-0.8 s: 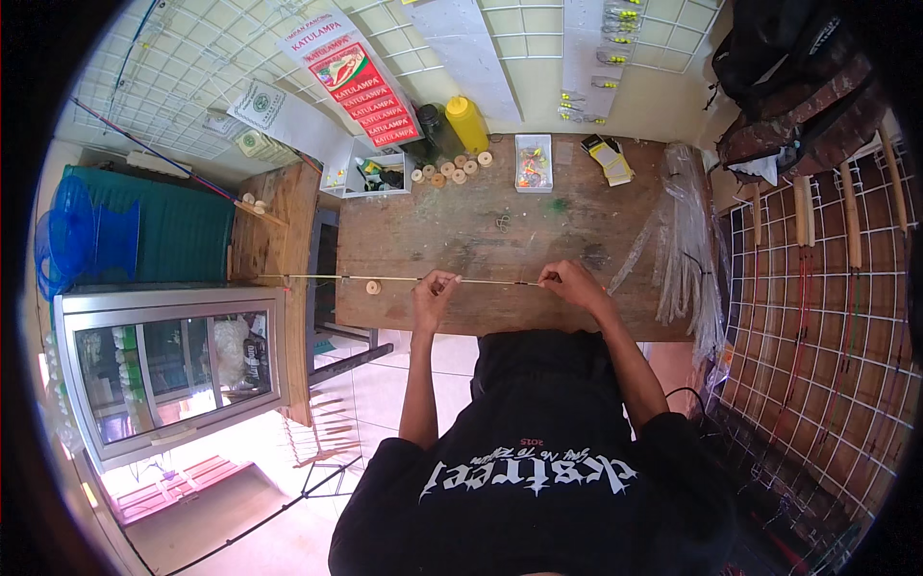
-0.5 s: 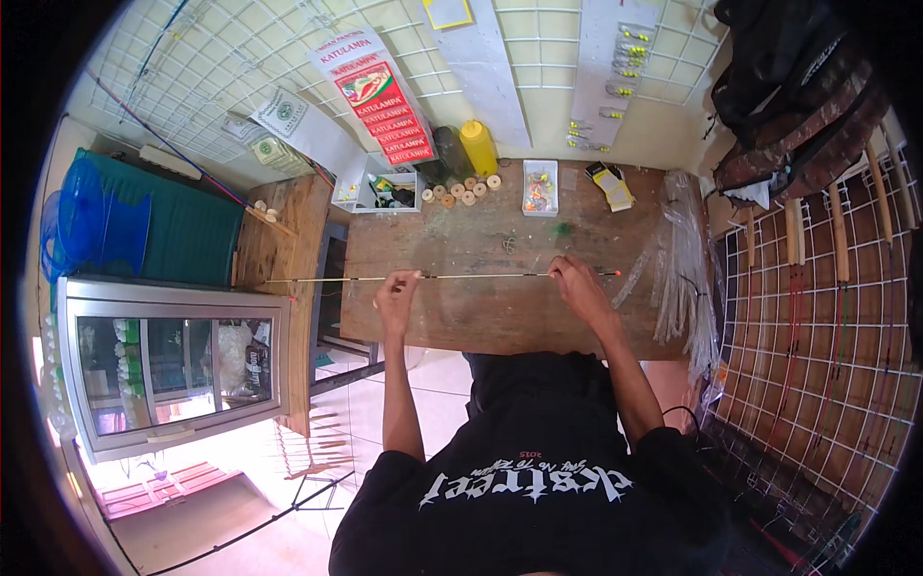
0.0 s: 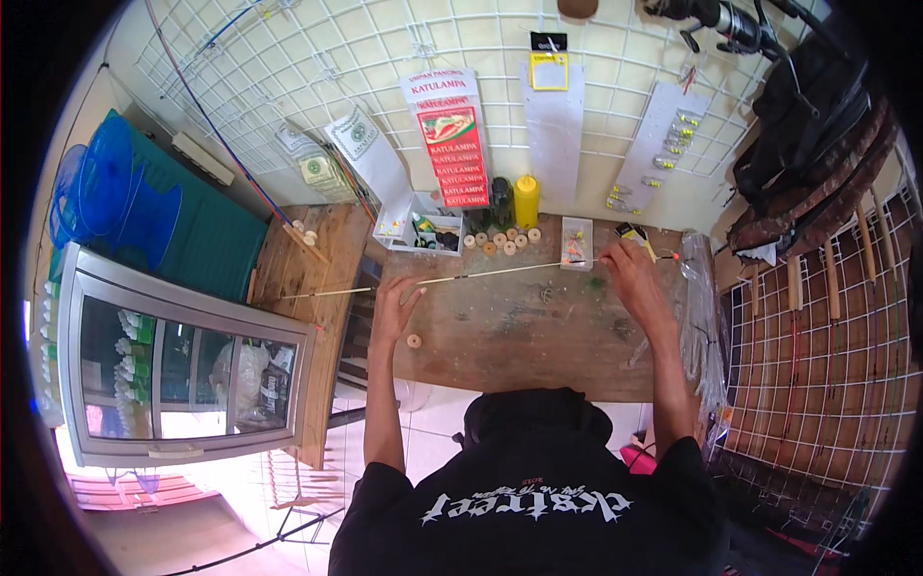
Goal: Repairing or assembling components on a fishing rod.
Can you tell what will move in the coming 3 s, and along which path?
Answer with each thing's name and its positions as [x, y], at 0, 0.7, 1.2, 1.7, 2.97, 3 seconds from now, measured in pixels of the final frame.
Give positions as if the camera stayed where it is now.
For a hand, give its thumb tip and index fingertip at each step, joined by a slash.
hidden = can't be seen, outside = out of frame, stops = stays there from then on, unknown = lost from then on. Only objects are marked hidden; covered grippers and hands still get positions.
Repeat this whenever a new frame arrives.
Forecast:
thin pale yellow fishing rod: [459, 278] [443, 224] [447, 147] [502, 30] [480, 70] [480, 72]
left hand: [421, 291]/[417, 277] [378, 249]/[388, 231] [378, 196]/[386, 173] [428, 108]/[436, 84] [440, 174]/[434, 142] [448, 192]/[439, 160]
right hand: [609, 262]/[609, 257] [636, 238]/[631, 230] [552, 236]/[554, 225] [392, 239]/[391, 208] [471, 173]/[469, 157] [474, 173]/[473, 158]

